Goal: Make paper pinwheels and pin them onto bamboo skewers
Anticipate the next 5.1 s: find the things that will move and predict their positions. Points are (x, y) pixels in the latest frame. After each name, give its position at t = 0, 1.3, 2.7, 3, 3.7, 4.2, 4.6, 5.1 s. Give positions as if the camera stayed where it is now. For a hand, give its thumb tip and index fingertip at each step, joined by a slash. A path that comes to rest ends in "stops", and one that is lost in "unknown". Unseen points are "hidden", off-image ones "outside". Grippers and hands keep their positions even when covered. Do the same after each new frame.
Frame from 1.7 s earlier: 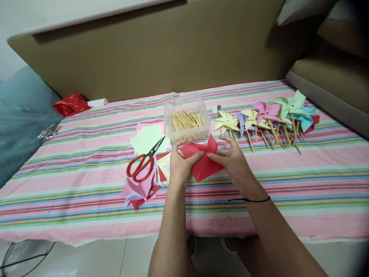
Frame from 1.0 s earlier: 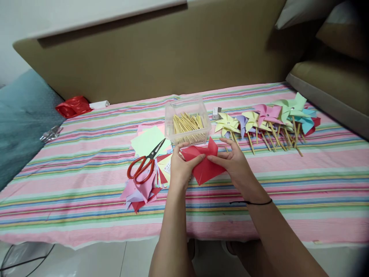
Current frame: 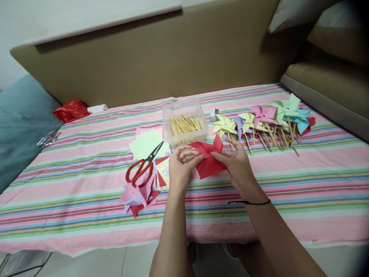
red paper pinwheel: (208, 156) (207, 156) (206, 159) (207, 159) (204, 158) (204, 161) (192, 152) (196, 153)
left hand: (205, 156)/(192, 149) (209, 155)/(191, 153) (207, 158)/(189, 149) (208, 158)/(191, 149) (205, 157)/(187, 150) (204, 159)/(186, 150) (189, 150)/(176, 148) (192, 149)/(177, 149)
right hand: (212, 152)/(225, 139) (210, 153)/(222, 140) (209, 154)/(221, 139) (210, 153)/(223, 138) (207, 155)/(220, 139) (206, 157)/(217, 139) (213, 162)/(206, 154) (211, 164)/(206, 161)

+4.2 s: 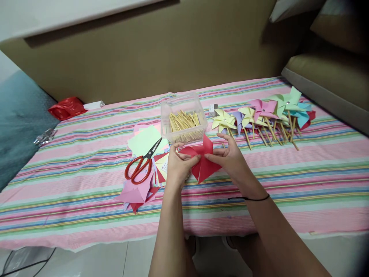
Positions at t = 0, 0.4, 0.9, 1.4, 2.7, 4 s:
red paper pinwheel: (202, 156) (190, 148) (195, 148) (202, 148) (205, 146) (204, 159)
left hand: (202, 154)/(184, 146) (187, 146)/(175, 144) (191, 144)/(176, 146) (201, 147)/(183, 147) (203, 146)/(184, 148) (204, 160)/(186, 150)
right hand: (205, 152)/(216, 134) (211, 158)/(204, 149) (209, 160)/(205, 157) (207, 150)/(208, 151) (208, 147)/(228, 135) (206, 160)/(214, 138)

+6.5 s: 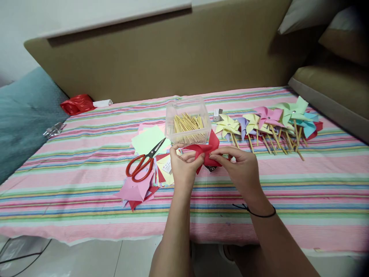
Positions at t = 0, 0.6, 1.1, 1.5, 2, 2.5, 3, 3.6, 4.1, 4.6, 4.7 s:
red paper pinwheel: (207, 152) (207, 152) (207, 153) (209, 154) (209, 155) (210, 153) (212, 153) (212, 153) (213, 153) (215, 157) (215, 157)
left hand: (205, 153)/(184, 147) (207, 153)/(186, 147) (208, 155)/(186, 147) (207, 157)/(189, 146) (208, 159)/(191, 146) (210, 157)/(191, 146) (209, 150)/(191, 144) (213, 153)/(193, 143) (214, 153)/(194, 143) (216, 157)/(199, 145) (215, 157)/(199, 144)
right hand: (211, 154)/(211, 156) (211, 154)/(210, 156) (212, 155)/(210, 157) (211, 156)/(211, 156) (211, 155)/(212, 157) (211, 154)/(212, 155) (213, 151)/(231, 133) (217, 152)/(230, 133) (220, 148)/(230, 132) (221, 151)/(228, 135) (223, 150)/(229, 134)

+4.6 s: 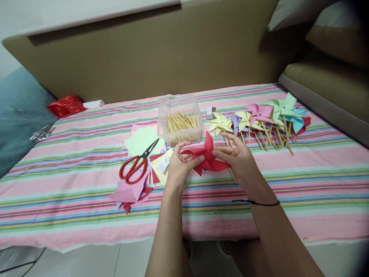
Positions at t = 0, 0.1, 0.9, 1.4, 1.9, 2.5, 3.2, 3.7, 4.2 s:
red paper pinwheel: (206, 156) (207, 156) (208, 158) (208, 155) (203, 158) (190, 149) (199, 153) (215, 151) (214, 160)
bamboo skewer: (229, 170) (229, 170) hidden hidden hidden (227, 164) (209, 152) (212, 153) (215, 154)
left hand: (207, 157)/(191, 145) (206, 157)/(191, 144) (209, 160)/(192, 146) (186, 142)/(191, 144) (201, 152)/(187, 147) (188, 147)/(169, 143) (202, 151)/(183, 143) (202, 147)/(192, 139) (214, 165)/(198, 141)
right hand: (212, 151)/(219, 134) (214, 150)/(220, 133) (207, 159)/(208, 158) (217, 155)/(211, 158) (213, 159)/(203, 163) (229, 162)/(227, 163) (205, 154)/(205, 159) (214, 150)/(213, 152) (210, 160)/(212, 163)

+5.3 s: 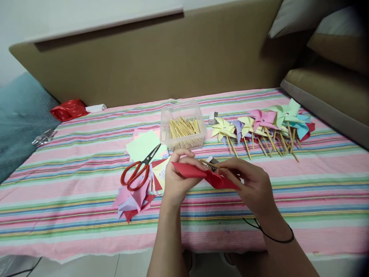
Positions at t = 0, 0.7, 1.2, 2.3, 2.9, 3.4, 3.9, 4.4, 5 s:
red paper pinwheel: (207, 175) (202, 180) (202, 178) (200, 184) (201, 179) (198, 181) (194, 181) (191, 181) (187, 152)
bamboo skewer: (222, 172) (217, 172) (219, 169) (215, 177) (216, 173) (214, 173) (213, 173) (210, 174) (198, 170)
left hand: (209, 175)/(191, 158) (197, 172)/(182, 161) (195, 166)/(178, 149) (184, 167)/(173, 158) (192, 171)/(172, 158) (186, 168)/(170, 160) (186, 166)/(173, 151) (186, 165)/(170, 152) (186, 151)/(169, 148)
right hand: (221, 169)/(216, 171) (220, 173)/(213, 172) (221, 170)/(214, 170) (224, 176)/(213, 175) (225, 175)/(213, 171) (222, 175)/(210, 169) (222, 175)/(208, 170) (220, 175)/(208, 171) (205, 185)/(204, 188)

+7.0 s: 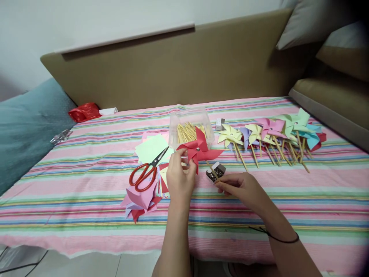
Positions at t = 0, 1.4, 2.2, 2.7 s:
red paper pinwheel: (198, 150) (193, 150) (201, 143) (198, 148)
bamboo skewer: (211, 168) (204, 174) (208, 164) (208, 166)
metal thumbtack: (198, 149) (193, 150) (201, 142) (197, 147)
left hand: (190, 161)/(188, 151) (184, 160)/(187, 155) (192, 158)/(186, 145) (202, 157)/(185, 142)
right hand: (216, 184)/(215, 188) (204, 191)/(207, 197) (207, 182)/(208, 186) (212, 183)/(209, 185)

